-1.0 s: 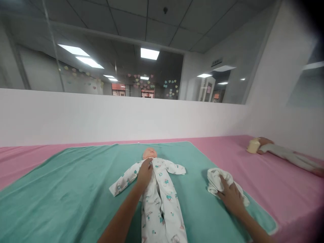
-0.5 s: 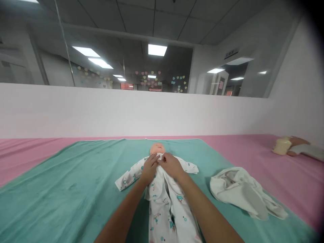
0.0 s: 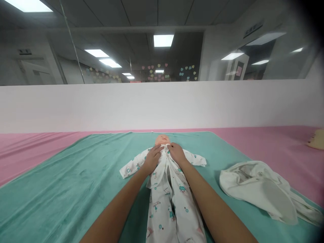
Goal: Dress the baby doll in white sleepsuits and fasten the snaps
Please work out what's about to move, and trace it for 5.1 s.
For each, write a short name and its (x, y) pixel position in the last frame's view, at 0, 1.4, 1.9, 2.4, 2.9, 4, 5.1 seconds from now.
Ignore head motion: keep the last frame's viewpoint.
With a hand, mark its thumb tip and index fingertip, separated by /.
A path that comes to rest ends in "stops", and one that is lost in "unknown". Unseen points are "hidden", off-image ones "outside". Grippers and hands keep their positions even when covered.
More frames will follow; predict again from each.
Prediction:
left hand: (159, 152)/(164, 148) (162, 165)/(167, 157) (161, 165)/(166, 157) (162, 164)/(166, 157) (162, 164)/(166, 157) (161, 165)/(168, 161) (123, 155)/(127, 155)
right hand: (169, 146)/(169, 151) (173, 161)/(178, 167) (171, 160)/(169, 159) (171, 159)/(168, 159) (172, 159)/(169, 159) (172, 157)/(170, 157) unknown

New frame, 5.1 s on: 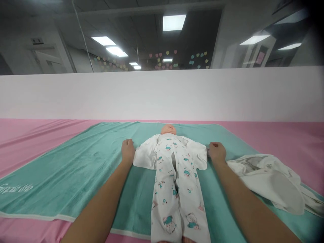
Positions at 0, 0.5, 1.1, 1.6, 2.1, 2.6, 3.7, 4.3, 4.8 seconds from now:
baby doll: (171, 145) (171, 145) (170, 147) (171, 146) (179, 144) (174, 146) (175, 148) (172, 148) (158, 144)
printed baby top: (171, 143) (167, 142) (175, 143) (173, 143) (157, 153) (177, 146) (186, 145) (190, 149) (186, 151)
left hand: (131, 140)/(134, 141) (150, 145)/(147, 146) (143, 144)/(143, 146) (142, 144)/(141, 146) (136, 146)/(136, 148) (129, 146)/(130, 141) (188, 143)/(185, 143) (189, 151)/(186, 140) (171, 137)/(171, 133)

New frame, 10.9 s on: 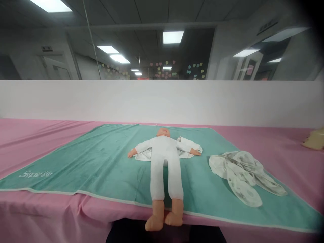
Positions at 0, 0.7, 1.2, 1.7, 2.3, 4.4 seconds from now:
baby doll: (165, 150) (165, 150) hidden hidden (166, 152) (113, 143)
printed baby pants: hidden hidden hidden (160, 229) (129, 196) hidden

